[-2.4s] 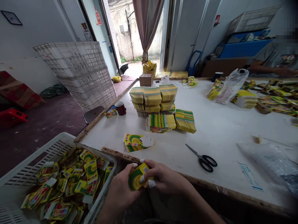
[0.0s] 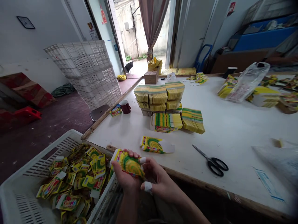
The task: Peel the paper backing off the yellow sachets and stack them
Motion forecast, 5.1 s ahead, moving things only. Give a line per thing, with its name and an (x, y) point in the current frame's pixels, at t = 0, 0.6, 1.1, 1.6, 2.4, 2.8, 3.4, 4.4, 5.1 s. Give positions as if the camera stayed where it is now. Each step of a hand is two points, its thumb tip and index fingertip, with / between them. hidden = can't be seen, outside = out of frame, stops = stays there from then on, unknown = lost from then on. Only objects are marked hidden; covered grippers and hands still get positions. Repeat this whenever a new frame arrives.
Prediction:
yellow printed carton: (128, 164) (146, 159) (152, 173) (151, 176) (144, 172) hidden hidden hidden hidden
yellow printed carton: (154, 144) (154, 144) (154, 144) (154, 144) (154, 144) (151, 144) (151, 144) (139, 157) (143, 162)
left hand: (114, 160)/(128, 152) (129, 161)/(130, 150) (157, 184)/(145, 159) (154, 188)/(149, 162) (143, 176)/(137, 158) (124, 163)/(114, 152) (144, 171)/(141, 160) (136, 165)/(138, 150) (135, 159)/(136, 156)
right hand: (139, 188)/(138, 165) (160, 163)/(153, 161) (161, 165)/(159, 149) (152, 181)/(145, 161) (152, 178)/(149, 155) (162, 149)/(158, 142) (163, 148)/(158, 142) (153, 164)/(151, 150) (153, 166)/(153, 168)

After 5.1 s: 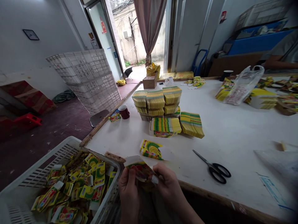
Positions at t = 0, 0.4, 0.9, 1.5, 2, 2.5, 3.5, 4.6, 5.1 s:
yellow printed carton: (140, 170) (146, 181) (156, 192) (145, 182) (145, 185) (139, 177) hidden hidden hidden
yellow printed carton: (152, 149) (152, 149) (152, 149) (152, 149) (152, 149) (152, 149) (147, 151) (142, 170) (139, 176)
left hand: (134, 166)/(134, 164) (153, 200)/(143, 162) (157, 198)/(154, 178) (148, 190)/(142, 168) (149, 195)/(143, 168) (138, 182)/(130, 163) (137, 175)/(133, 159) (134, 170)/(136, 168) (128, 170)/(126, 167)
right hand: (152, 174)/(152, 177) (154, 185)/(148, 186) (152, 180)/(146, 166) (156, 190)/(144, 170) (159, 192)/(146, 186) (152, 182)/(150, 158) (156, 164)/(156, 148) (148, 179)/(150, 180) (154, 178)/(148, 179)

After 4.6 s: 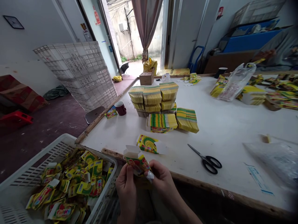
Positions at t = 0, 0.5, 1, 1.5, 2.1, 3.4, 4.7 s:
yellow printed carton: (138, 164) (136, 169) (146, 173) (152, 182) (145, 174) hidden hidden
yellow printed carton: (149, 144) (149, 144) (149, 144) (149, 144) (149, 144) (145, 143) (144, 161)
left hand: (131, 165)/(133, 163) (125, 165)/(122, 162) (150, 182)/(141, 162) (152, 190)/(150, 167) (145, 182)/(141, 165) (135, 166)/(125, 153) (136, 166)/(135, 158)
right hand: (144, 173)/(146, 173) (150, 172)/(145, 173) (154, 172)/(160, 149) (152, 171)/(145, 160) (154, 174)/(147, 156) (157, 153)/(154, 140) (149, 171)/(146, 170)

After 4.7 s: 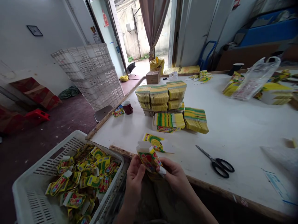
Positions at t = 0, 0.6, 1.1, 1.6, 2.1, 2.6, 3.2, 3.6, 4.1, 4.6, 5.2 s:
yellow printed carton: (150, 159) (146, 181) (153, 174) (154, 180) (153, 176) (153, 176) (105, 162) (99, 168) stops
yellow printed carton: (155, 142) (155, 142) (155, 142) (155, 142) (155, 142) (155, 142) (155, 142) (151, 141) (138, 158) (126, 177) (142, 163)
left hand: (142, 164)/(141, 156) (154, 202)/(145, 160) (154, 188)/(149, 161) (160, 191)/(153, 162) (156, 184)/(152, 165) (154, 189)/(151, 167) (109, 167)/(97, 156) (129, 166)/(125, 156) (129, 166)/(133, 150) (114, 175)/(128, 168) (136, 163)/(139, 162)
right hand: (155, 169)/(152, 168) (151, 186)/(147, 187) (158, 163)/(149, 158) (157, 181)/(147, 163) (162, 178)/(154, 164) (162, 187)/(156, 179) (160, 152)/(157, 140) (164, 149)/(159, 142) (150, 166)/(151, 152) (139, 199)/(137, 175) (147, 174)/(144, 167)

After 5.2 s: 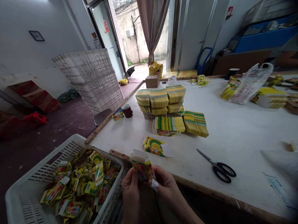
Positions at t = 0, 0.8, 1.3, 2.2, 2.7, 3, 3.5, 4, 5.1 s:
yellow printed carton: (143, 168) (146, 176) (159, 186) (157, 175) (153, 177) (154, 176) (152, 175) (128, 171) (107, 172)
left hand: (137, 168)/(140, 167) (152, 192)/(145, 166) (163, 199)/(157, 166) unknown
right hand: (148, 179)/(145, 173) (153, 184)/(150, 166) (159, 173)/(150, 169) (164, 176)/(160, 158) (165, 184)/(158, 170) (162, 185)/(158, 177) (162, 183)/(158, 173) (153, 167)/(154, 148) (158, 156)/(159, 143)

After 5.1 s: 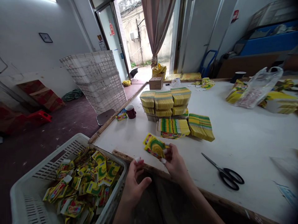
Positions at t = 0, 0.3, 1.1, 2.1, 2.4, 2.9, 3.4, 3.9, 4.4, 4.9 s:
yellow printed carton: (155, 147) (137, 167) (150, 180) (158, 186) (156, 185) (152, 179) (152, 181) (149, 180) hidden hidden
left hand: (148, 175)/(142, 158) (124, 167)/(142, 154) (159, 192)/(151, 166) (160, 197)/(153, 172) (159, 193)/(152, 170) (154, 188)/(150, 171) (157, 189)/(150, 174) (146, 190)/(143, 170) (129, 180)/(126, 167) (156, 184)/(151, 164)
right hand: (163, 158)/(163, 146) (147, 193)/(147, 168) (159, 184)/(153, 174) (155, 175)/(152, 172) (155, 183)/(149, 168) (161, 181)/(155, 160) (161, 188)/(156, 179) (157, 187)/(155, 160) (170, 156)/(163, 149) (166, 158)/(164, 145)

